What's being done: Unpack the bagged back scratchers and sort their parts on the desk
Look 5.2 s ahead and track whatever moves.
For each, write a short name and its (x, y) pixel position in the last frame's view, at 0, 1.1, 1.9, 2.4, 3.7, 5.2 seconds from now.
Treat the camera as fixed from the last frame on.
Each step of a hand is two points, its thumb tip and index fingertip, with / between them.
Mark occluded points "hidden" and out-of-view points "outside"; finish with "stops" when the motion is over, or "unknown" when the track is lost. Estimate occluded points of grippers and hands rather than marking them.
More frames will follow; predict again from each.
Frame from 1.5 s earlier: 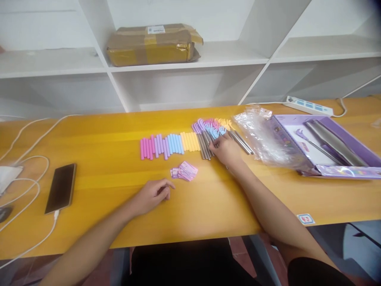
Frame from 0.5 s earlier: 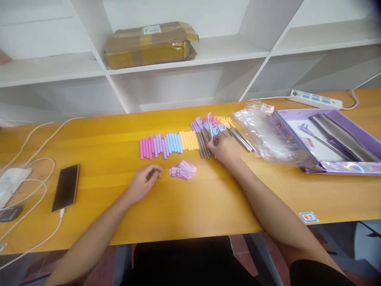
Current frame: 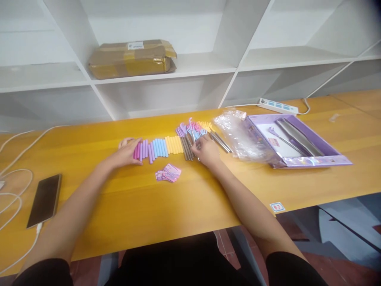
purple-claw telescopic back scratcher: (193, 138) (190, 155) (184, 161) (183, 161) (180, 170) (176, 179)
purple handle sleeve: hidden (153, 177) (153, 181) (152, 180) (152, 183) (155, 189)
pink handle sleeve: (135, 152) (116, 158) stops
left hand: (144, 164)/(143, 140) (150, 180)/(157, 179) (151, 181)/(157, 180) (151, 181)/(158, 177) (149, 185)/(155, 180) (154, 190)/(159, 185)
right hand: (195, 144)/(196, 146) (185, 150)/(182, 159) (178, 160)/(175, 167) (178, 161)/(173, 169) (188, 151)/(188, 153) (180, 161)/(178, 167)

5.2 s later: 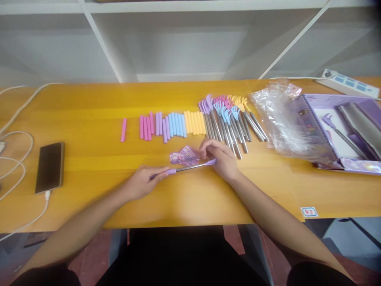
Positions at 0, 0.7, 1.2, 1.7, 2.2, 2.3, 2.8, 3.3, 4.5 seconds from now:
purple-claw telescopic back scratcher: (196, 166) (192, 171) (192, 168) (183, 159) (176, 163) (176, 163) (177, 160) (204, 161) (205, 164)
purple handle sleeve: (168, 172) (170, 175) (169, 173) (159, 164) (160, 164) (160, 163) (150, 162) (104, 170) (106, 175)
left hand: (166, 174)/(172, 168) (169, 178)/(176, 173) (167, 175)/(174, 170) (161, 167)/(161, 167) (159, 166)/(161, 161) (159, 167)/(161, 162) (144, 165)/(163, 158) (89, 173)/(113, 166) (97, 181)/(108, 172)
right hand: (206, 145)/(202, 152) (199, 154)/(199, 164) (201, 150)/(198, 151) (189, 161)/(188, 157) (188, 160)/(184, 160) (187, 160)/(182, 159) (194, 156)/(188, 157) (294, 151)/(289, 152) (297, 154)/(294, 154)

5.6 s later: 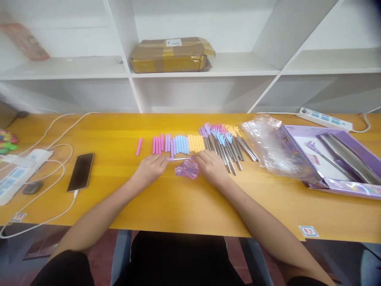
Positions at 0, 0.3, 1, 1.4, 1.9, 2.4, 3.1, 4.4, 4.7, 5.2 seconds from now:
purple-claw telescopic back scratcher: (182, 160) (181, 160) (178, 163) (179, 161) (193, 166) (193, 167) (185, 147) (179, 156) (179, 156) (189, 156)
purple handle sleeve: (170, 160) (170, 160) (167, 163) (154, 162) (119, 168) (119, 167) hidden (168, 155) (150, 157) (108, 160)
left hand: (162, 161)/(167, 160) (165, 162)/(172, 160) (163, 164)/(168, 163) (148, 162)/(150, 162) (111, 171)/(121, 168) (110, 172)/(123, 165) (153, 155)/(163, 153) (164, 156)/(167, 156) (164, 155)/(166, 156) (99, 163)/(111, 158)
right hand: (193, 159)/(192, 159) (196, 158)/(195, 162) (194, 162)/(191, 163) (210, 159)/(204, 160) (270, 164)/(270, 165) (273, 165)/(272, 164) (212, 144)/(208, 146) (188, 155)/(187, 156) (188, 156)/(187, 156) (283, 150)/(281, 151)

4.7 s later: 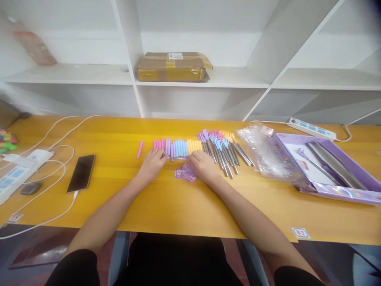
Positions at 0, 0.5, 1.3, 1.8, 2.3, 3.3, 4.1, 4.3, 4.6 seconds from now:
purple-claw telescopic back scratcher: (179, 159) (190, 158) (190, 161) (188, 153) (182, 156) (182, 153) (189, 156) (187, 155) (191, 159)
purple handle sleeve: (152, 158) (112, 159) (123, 161) hidden hidden (169, 161) (174, 174) (173, 176) (177, 176)
long clear plastic bag: hidden hidden hidden hidden hidden (266, 156) (172, 164) (175, 167) (175, 169)
left hand: (166, 158)/(167, 159) (103, 162)/(114, 158) (117, 164)/(124, 162) (157, 158)/(162, 159) (169, 159)/(170, 161) (171, 160)/(170, 165) (185, 178)/(181, 180) (186, 181)/(185, 182) (188, 183)/(187, 185)
right hand: (188, 158)/(187, 159) (276, 155)/(274, 156) (270, 162)/(267, 163) (214, 151)/(210, 154) (196, 153)/(192, 156) (269, 152)/(273, 149) (185, 169)/(184, 174) (185, 163)/(187, 167) (184, 164)/(182, 168)

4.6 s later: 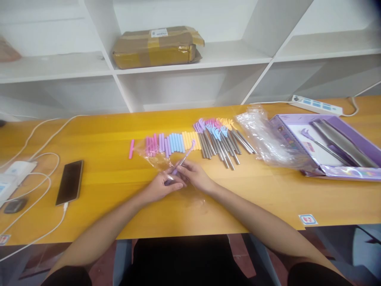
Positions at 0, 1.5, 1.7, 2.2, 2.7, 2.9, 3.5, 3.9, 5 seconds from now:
purple-claw telescopic back scratcher: (186, 156) (180, 153) (178, 156) (175, 160) (165, 153) (159, 154) (145, 150) (145, 153) (148, 149)
purple handle sleeve: (171, 176) hidden hidden (191, 164) (188, 161) (181, 163) (171, 158) (169, 166) (164, 164)
long clear plastic bag: (168, 169) (127, 145) (129, 146) (132, 148) (126, 144) (134, 147) (137, 149) (143, 151) (150, 152)
left hand: (184, 184)/(184, 185) (146, 147)/(146, 153) (148, 148)/(148, 154) (158, 155)/(157, 156) (149, 150)/(148, 150) (161, 158)/(158, 158) (153, 153)/(152, 153) (163, 161)/(163, 161) (168, 166)/(169, 165)
right hand: (178, 164)/(177, 167) (190, 158)/(186, 154) (189, 160)/(186, 158) (187, 162)/(183, 159) (186, 161)/(189, 166) (182, 165)/(184, 171) (184, 164)/(183, 173) (179, 173)/(179, 170) (180, 178)/(177, 177)

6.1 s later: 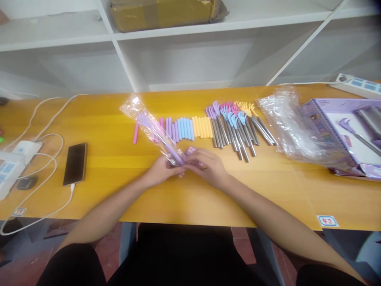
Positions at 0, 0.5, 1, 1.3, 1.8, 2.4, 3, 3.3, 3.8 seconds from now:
purple-claw telescopic back scratcher: (157, 133) (158, 136) (159, 136) (157, 133) (157, 136) (161, 152) (169, 164) (169, 170) (176, 183)
purple handle sleeve: (174, 155) (177, 157) (179, 162) (178, 161) (178, 163) (174, 177) (181, 192) (184, 199) (186, 217)
long clear plastic bag: (155, 133) (160, 138) (160, 137) (158, 136) (156, 133) (161, 152) (172, 170) (172, 175) (179, 193)
left hand: (188, 170)/(185, 165) (187, 170)/(186, 166) (188, 174)/(187, 170) (188, 175)/(187, 172) (188, 176)/(186, 171) (155, 142)/(158, 135) (162, 140)/(157, 136) (162, 141)/(156, 136) (175, 150)/(170, 153)
right hand: (184, 166)/(184, 163) (183, 169)/(189, 172) (185, 165)/(187, 179) (185, 164)/(188, 180) (185, 169)/(188, 179) (183, 190)/(188, 196) (195, 153)/(197, 151) (197, 151)/(200, 150) (196, 148)/(201, 151)

